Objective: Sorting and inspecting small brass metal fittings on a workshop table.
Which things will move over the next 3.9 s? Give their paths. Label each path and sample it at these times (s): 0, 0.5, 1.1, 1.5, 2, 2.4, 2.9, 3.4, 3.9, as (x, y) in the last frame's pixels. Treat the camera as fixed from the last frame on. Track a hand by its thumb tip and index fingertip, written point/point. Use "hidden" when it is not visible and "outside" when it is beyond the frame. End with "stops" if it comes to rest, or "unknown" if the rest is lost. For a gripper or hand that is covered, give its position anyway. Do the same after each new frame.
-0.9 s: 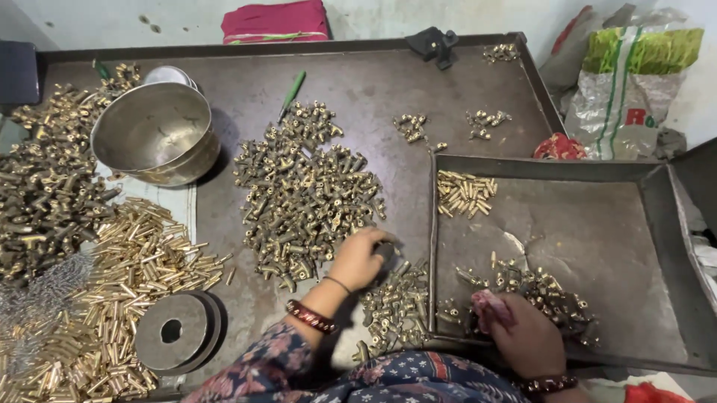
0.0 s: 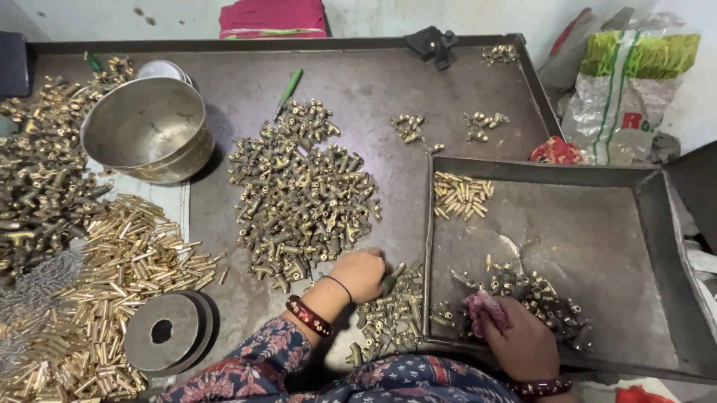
pink cloth rag: (483, 310) (480, 311) (483, 311) (484, 311) (507, 293) (452, 337) (485, 319) (480, 312) (482, 310)
dark flat magnet piece: (385, 272) (334, 199) (367, 229) (397, 256) (437, 292) (424, 332) (370, 263) (394, 264) (384, 248)
left hand: (387, 281)/(382, 278) (335, 193)/(334, 183) (474, 217)/(472, 217) (463, 219)/(460, 219) (449, 293)/(459, 286) (432, 324)/(434, 328) (361, 267)/(377, 251) (392, 262)/(395, 257) (385, 245)/(386, 241)
right hand: (483, 314)/(490, 298) (479, 313)/(488, 300) (482, 308)/(486, 299) (479, 313)/(489, 298) (529, 290)/(518, 278) (456, 346)/(454, 327) (491, 322)/(486, 311) (482, 312)/(489, 297) (481, 311)/(491, 295)

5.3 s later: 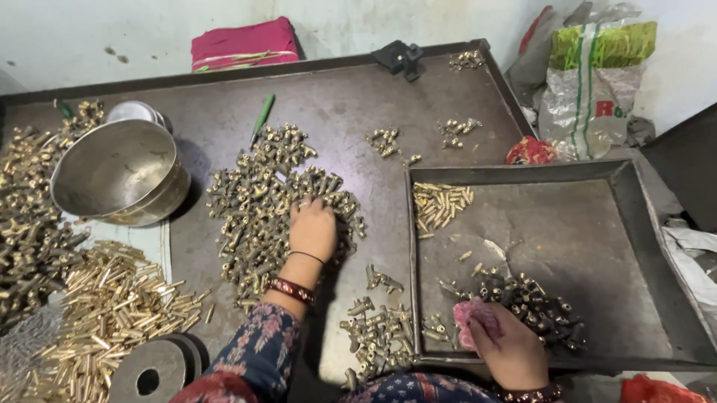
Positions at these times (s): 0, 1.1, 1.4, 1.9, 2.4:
pink cloth rag: (473, 320) (489, 300) (444, 340) (485, 320) (471, 319)
dark flat magnet piece: hidden (436, 312) (422, 338) (419, 344) (389, 317)
left hand: (328, 217)/(328, 211) (443, 310)/(453, 300) (427, 341)/(438, 341) (425, 346)/(436, 329) (398, 310)/(413, 293)
right hand: (472, 318)/(479, 305) (500, 307)/(500, 290) (442, 357)/(446, 325) (482, 316)/(468, 300) (464, 325)/(473, 301)

